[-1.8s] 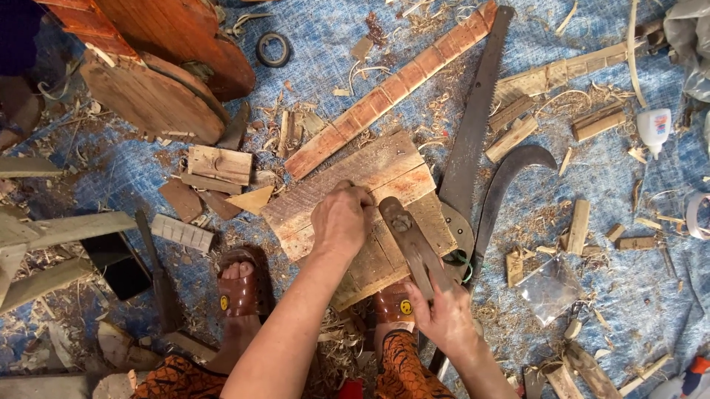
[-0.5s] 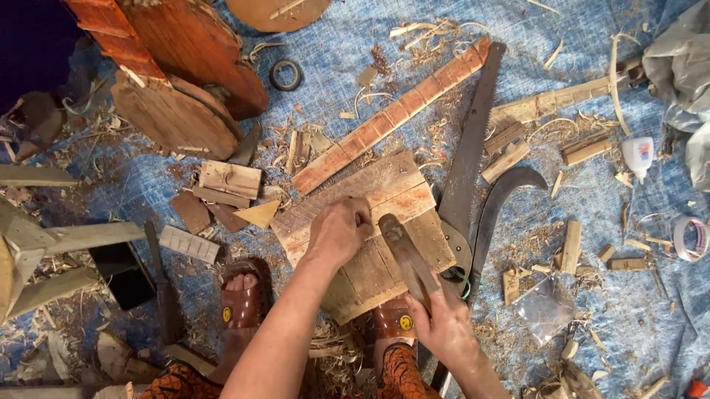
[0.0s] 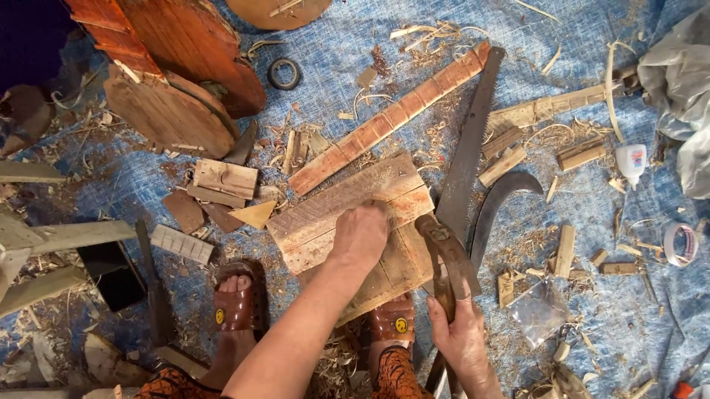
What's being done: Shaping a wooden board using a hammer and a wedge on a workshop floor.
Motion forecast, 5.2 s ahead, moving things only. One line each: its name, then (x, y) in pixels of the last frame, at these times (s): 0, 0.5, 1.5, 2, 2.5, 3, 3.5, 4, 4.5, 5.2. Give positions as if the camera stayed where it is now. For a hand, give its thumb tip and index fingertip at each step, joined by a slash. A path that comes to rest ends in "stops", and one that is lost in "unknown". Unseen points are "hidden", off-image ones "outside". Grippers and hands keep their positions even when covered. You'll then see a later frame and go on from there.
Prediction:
claw hammer: (446, 257) (419, 256) (405, 245) (416, 248) (423, 260) (428, 249) (409, 242) (417, 246) (404, 248) (426, 257)
left hand: (378, 215)/(379, 222) (369, 225)/(371, 222) (368, 232)/(373, 223) (367, 225)/(369, 219) stops
right hand: (430, 299)/(448, 268) (413, 293)/(430, 270) (407, 279)/(417, 259) (413, 289)/(421, 274) (416, 300)/(420, 274) (418, 291)/(442, 255) (407, 276)/(422, 252) (412, 292)/(427, 278) (403, 275)/(408, 246) (415, 290)/(423, 275)

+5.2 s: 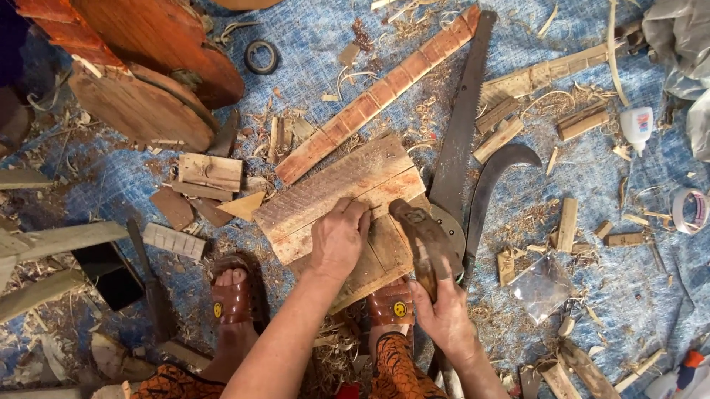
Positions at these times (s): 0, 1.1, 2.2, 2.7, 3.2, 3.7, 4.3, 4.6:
claw hammer: (425, 244) (440, 208) (429, 252) (422, 244) (439, 248) (444, 250) (425, 248) (421, 248)
left hand: (363, 213)/(365, 209) (383, 213)/(388, 203) (366, 218)/(368, 213) (365, 215)/(367, 211) (373, 212)/(373, 205) (371, 215)/(377, 206) (369, 221)/(369, 217) (366, 220)/(367, 221)
right hand: (414, 279)/(423, 263) (430, 257)/(455, 227) (417, 291)/(434, 254) (416, 282)/(423, 260) (422, 297)/(450, 257) (423, 297)/(454, 255) (409, 293)/(438, 253) (409, 294)/(430, 256)

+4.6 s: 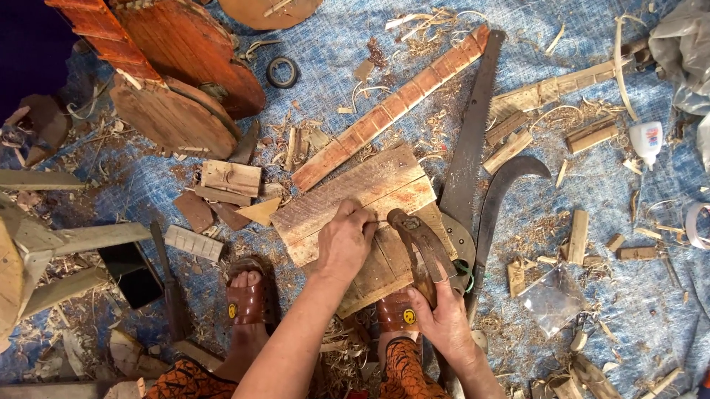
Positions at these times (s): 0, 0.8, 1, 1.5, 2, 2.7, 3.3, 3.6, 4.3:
claw hammer: (423, 248) (407, 249) (414, 259) (405, 248) (402, 244) (424, 244) (427, 268) (399, 247) (405, 262)
left hand: (371, 222)/(372, 223) (366, 225)/(360, 231) (364, 227)/(362, 221) (361, 223)/(361, 214) (360, 222)/(361, 228) (365, 227)/(361, 232) (360, 223)/(360, 218) (353, 226)/(360, 225) (361, 226)/(361, 226)
right hand: (412, 293)/(432, 256) (410, 286)/(419, 273) (412, 297)/(418, 277) (412, 282)/(417, 252) (407, 275)/(422, 241) (418, 291)/(437, 253) (418, 302)/(416, 277) (405, 279)/(416, 249) (387, 284)/(384, 237)

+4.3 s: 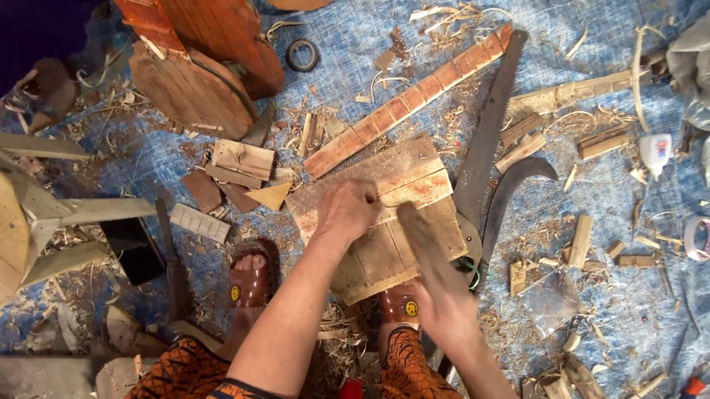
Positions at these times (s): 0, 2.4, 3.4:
claw hammer: (426, 248) (434, 339) (423, 343)
small thin metal nail: (388, 206) hidden (466, 297)
left hand: (376, 212)/(376, 212) (371, 191)/(373, 190) (448, 294)/(444, 309)
right hand: (407, 269)/(407, 222) (427, 359)/(444, 336) (414, 358)/(435, 335)

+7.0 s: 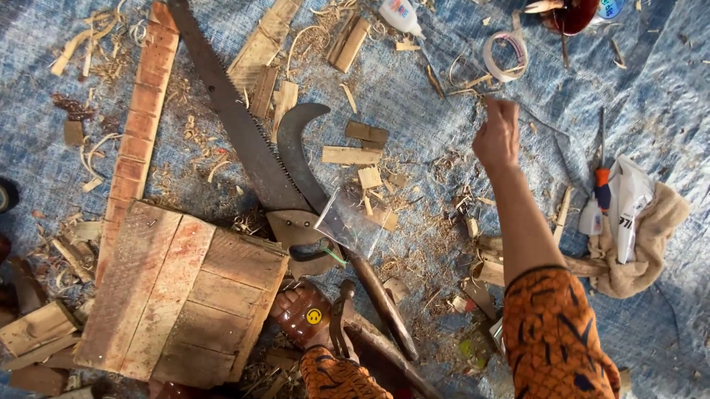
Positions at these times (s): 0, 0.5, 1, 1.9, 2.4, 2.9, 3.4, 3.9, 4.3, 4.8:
claw hammer: (361, 332) (361, 332) (361, 332) (361, 332) (340, 332) (343, 323) (322, 338) (221, 359) (196, 322) outside
small thin metal nail: hidden hidden hidden (335, 311) (186, 299) (169, 308) (162, 298) (163, 297) (169, 290) (154, 299)
right hand: (491, 123)/(484, 97) (432, 169)/(423, 165) (431, 175)/(421, 167) (342, 308)/(341, 312) (362, 329)/(356, 296) (364, 337)/(343, 299) (351, 346)/(337, 322) (282, 367)/(266, 310) (255, 324)/(260, 312) (180, 365)/(164, 326)

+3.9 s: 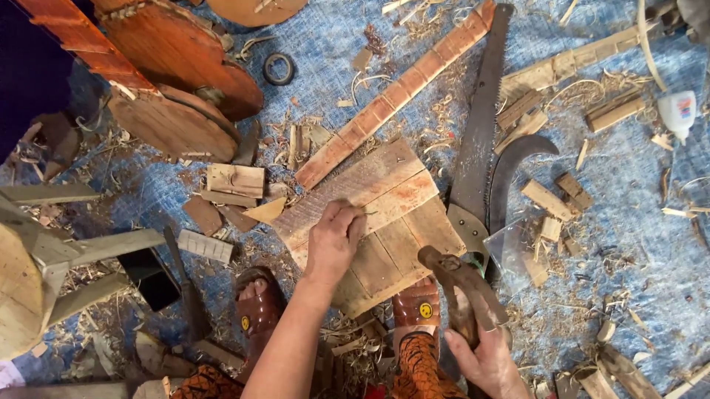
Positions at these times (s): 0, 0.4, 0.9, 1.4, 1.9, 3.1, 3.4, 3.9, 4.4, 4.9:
claw hammer: (464, 288) (411, 248) (376, 244) (388, 230) (385, 233) (381, 233) (395, 231) (387, 228) (391, 228) (388, 223)
left hand: (363, 218)/(362, 214) (356, 217)/(360, 210) (349, 220)/(356, 214) (347, 215)/(358, 215) (338, 217)/(357, 212) (356, 217)/(363, 219) (354, 223)/(360, 218) (359, 221)/(369, 220) (366, 223)/(369, 221) (357, 220)/(360, 217)
right hand: (441, 327)/(453, 277) (411, 280)/(411, 274) (391, 269)/(389, 234) (403, 254)/(418, 253) (396, 258)/(413, 232) (390, 259)/(401, 242) (402, 264)/(423, 275) (398, 256)/(411, 231) (403, 265)/(416, 243) (400, 250)/(411, 226)

